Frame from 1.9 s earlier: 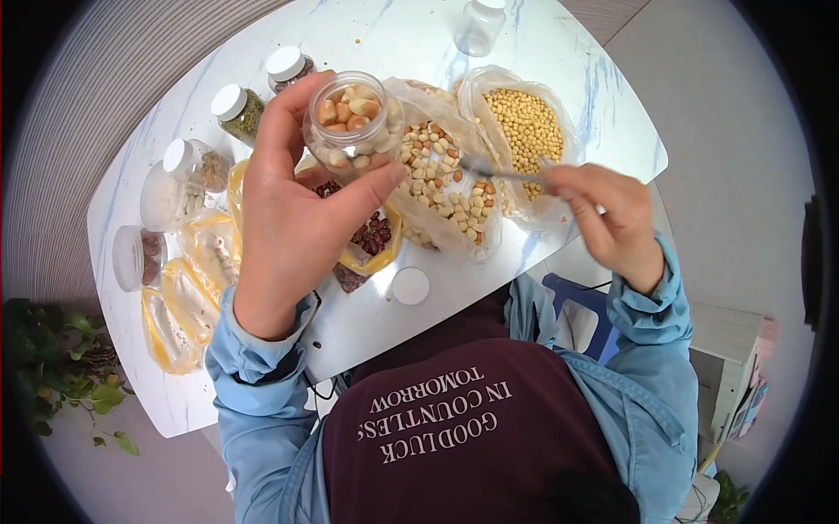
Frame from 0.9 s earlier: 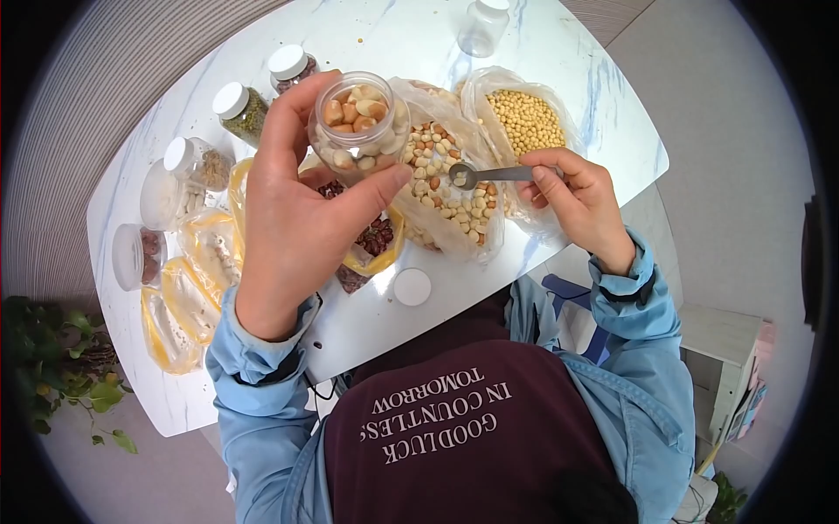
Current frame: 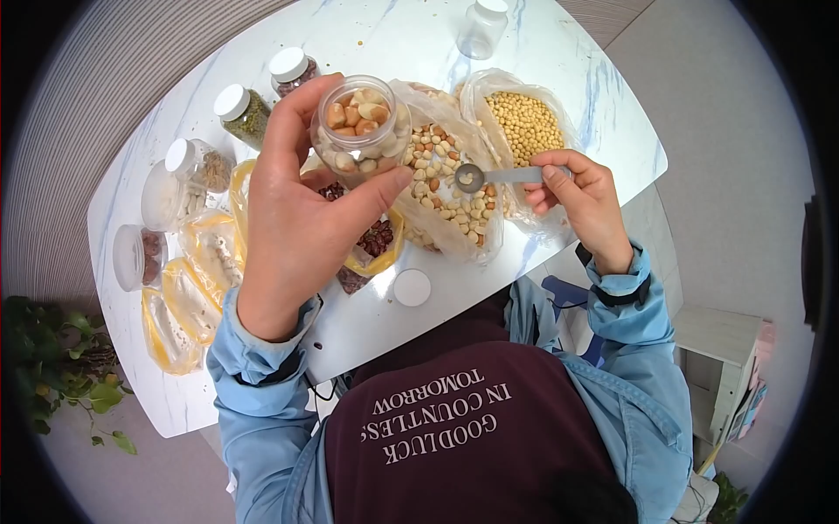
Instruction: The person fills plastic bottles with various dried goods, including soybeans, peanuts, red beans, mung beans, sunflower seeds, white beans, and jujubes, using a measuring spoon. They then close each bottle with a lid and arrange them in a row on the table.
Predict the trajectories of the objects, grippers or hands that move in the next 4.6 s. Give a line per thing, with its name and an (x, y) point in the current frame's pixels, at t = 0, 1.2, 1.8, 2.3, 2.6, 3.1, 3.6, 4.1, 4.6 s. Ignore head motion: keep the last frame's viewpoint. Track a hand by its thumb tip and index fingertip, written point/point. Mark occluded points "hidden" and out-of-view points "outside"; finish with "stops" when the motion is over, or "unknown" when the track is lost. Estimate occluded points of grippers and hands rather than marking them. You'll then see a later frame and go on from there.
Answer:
metal measuring spoon: (506, 176) (572, 142) (548, 147) (536, 156) (533, 157) (558, 144) (582, 136) (539, 162) (506, 170)
right hand: (545, 169)/(529, 160) (615, 149)/(599, 139) (598, 150)/(579, 139) (584, 154)/(567, 144) (582, 154)/(564, 145) (602, 150)/(586, 141) (623, 148)/(610, 137) (597, 167)/(582, 151) (551, 201)/(544, 179)

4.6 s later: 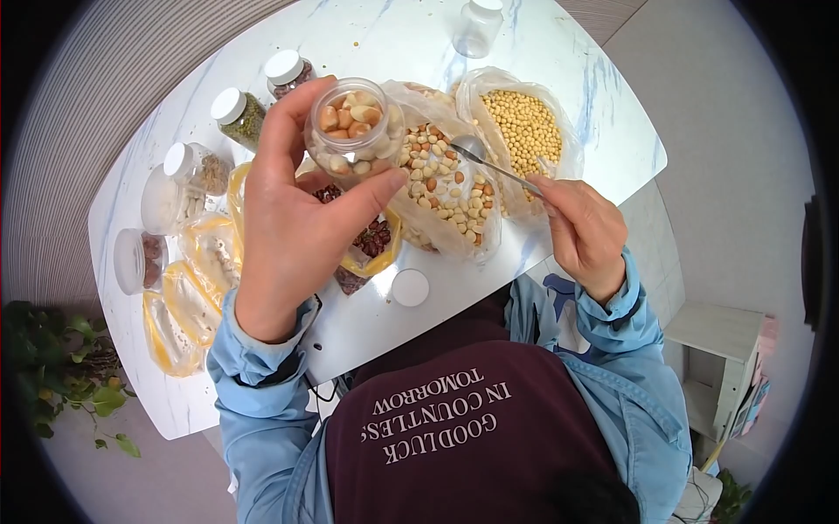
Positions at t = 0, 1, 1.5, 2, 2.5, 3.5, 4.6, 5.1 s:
clear plastic bottle of peanuts: (354, 132) (226, 175) (308, 314) (396, 334) (418, 374) (445, 343) (378, 54) (375, 52)
white bottle lid: (410, 287) (410, 287) (422, 311) (436, 342) (473, 385) (506, 335) (375, 22) (371, 24)
metal measuring spoon: (501, 169) (475, 203) (476, 211) stops
left hand: (393, 173)/(334, 86) (279, 220)/(190, 123) (357, 352)/(281, 270) (420, 369)/(401, 296) (437, 418)/(464, 349) (478, 370)/(476, 298) (394, 46)/(347, 1) (350, 179)/(286, 82)
right hand: (546, 199)/(539, 177) (516, 237)/(503, 222) (426, 312)/(405, 293) (458, 353)/(432, 335) (496, 398)/(465, 408) (513, 366)/(490, 310) (671, 186)/(670, 170) (622, 37)/(609, 7)

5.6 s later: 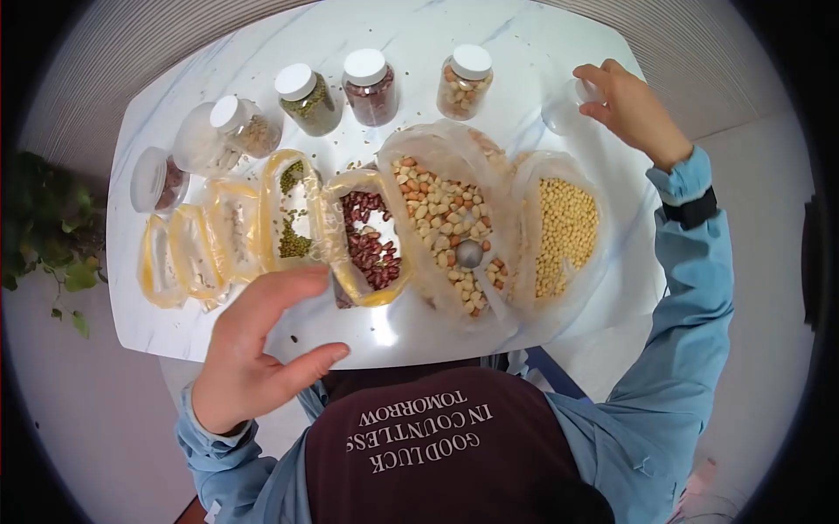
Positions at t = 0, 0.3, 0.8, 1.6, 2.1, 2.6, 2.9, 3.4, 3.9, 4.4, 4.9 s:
clear plastic bottle: (568, 109) (586, 102) (336, 422) (385, 447) (288, 382) (424, 200) (582, 187) (527, 195) (526, 225) (525, 233) (518, 247)
white bottle lid: (590, 90) (636, 103) (336, 452) (434, 481) (451, 335) (431, 333) stops
metal measuring spoon: (485, 284) (485, 284) (485, 284) (485, 284) (485, 284) (485, 284) (493, 294) (522, 308) (618, 266) (590, 251) (621, 266)
left hand: (337, 356)/(317, 287) (300, 399)/(284, 343) (321, 417)/(321, 392) (387, 485)/(425, 427) (355, 459)/(319, 304) (455, 328)/(512, 148) (594, 286)/(617, 124) (560, 292)/(565, 135) (529, 269)/(561, 183) (518, 280)/(549, 194) (517, 284)/(538, 205)
right hand: (585, 107)/(578, 73) (613, 133)/(621, 86) (315, 460)/(342, 423) (417, 494)/(422, 455) (428, 378)/(438, 341) (489, 359)/(503, 327) (514, 338)/(515, 310) (552, 335)/(551, 318) (638, 283)/(636, 270) (618, 274)/(607, 261) (657, 298)/(647, 279)

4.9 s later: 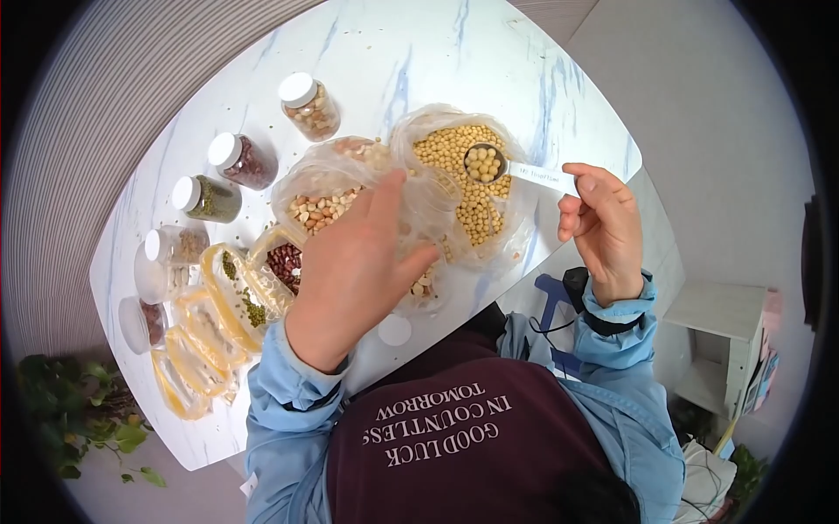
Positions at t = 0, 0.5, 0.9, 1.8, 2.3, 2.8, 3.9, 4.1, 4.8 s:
metal measuring spoon: (527, 172) (494, 209) (525, 163) (520, 170) (519, 184) (492, 209) (513, 188) (518, 181) (511, 200)
left hand: (424, 251)/(396, 173) (441, 258)/(404, 179) (432, 251)/(402, 177) (427, 256)/(400, 182) (431, 253)/(401, 182) stops
right hand: (585, 178)/(562, 167) (545, 246)/(539, 222) (554, 190)/(550, 170) (561, 179)/(545, 171) (579, 191)/(554, 177) (547, 247)/(541, 221) (548, 194)/(533, 187) (557, 190)/(541, 182) (569, 224)/(555, 199)

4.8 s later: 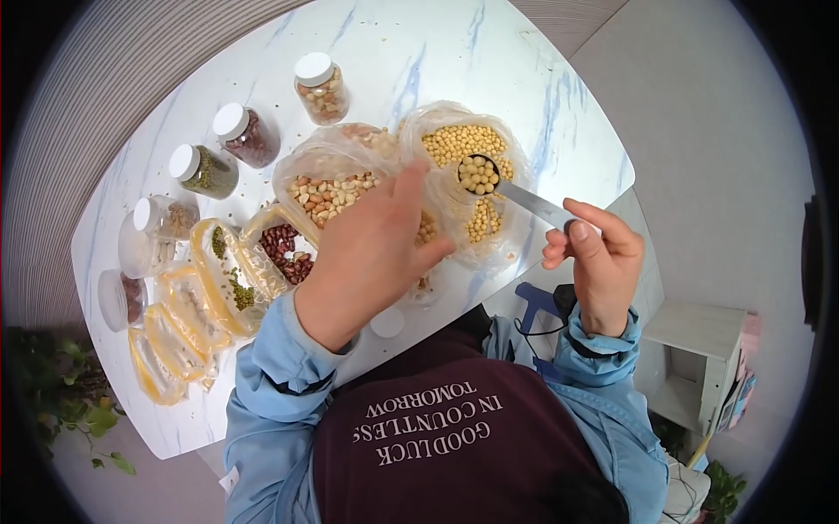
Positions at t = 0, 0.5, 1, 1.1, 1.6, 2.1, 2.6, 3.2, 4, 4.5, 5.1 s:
metal measuring spoon: (522, 198) (531, 167) (505, 173) (502, 179) (514, 171) (529, 171) (506, 197) (526, 179) (520, 176) (531, 179) (523, 167)
right hand: (574, 225)/(562, 201) (562, 208)/(563, 187) (529, 186)/(523, 176) (530, 185)/(519, 178) (552, 180)/(537, 174) (580, 185)/(559, 173) (550, 233)/(550, 206) (546, 199)/(545, 187) (557, 187)/(543, 180) (586, 199)/(568, 184) (556, 198)/(554, 180)

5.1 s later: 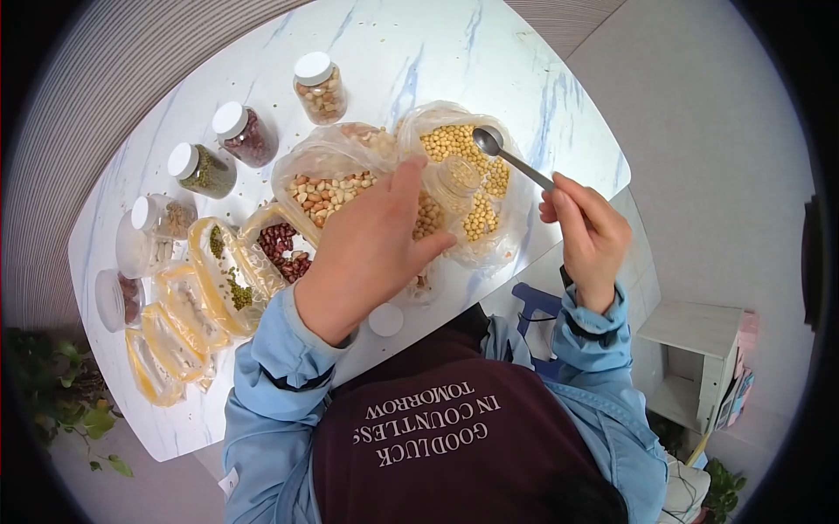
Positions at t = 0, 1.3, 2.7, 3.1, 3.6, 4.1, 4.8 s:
metal measuring spoon: (520, 165) (525, 166) (515, 192) (507, 184) (528, 171) (524, 183) (519, 159)
right hand: (553, 196)/(551, 178) (570, 179)/(551, 171) (540, 204)/(536, 194) (542, 190)/(528, 186) (569, 186)/(552, 178) (577, 198)/(559, 185) (543, 180)/(542, 166)

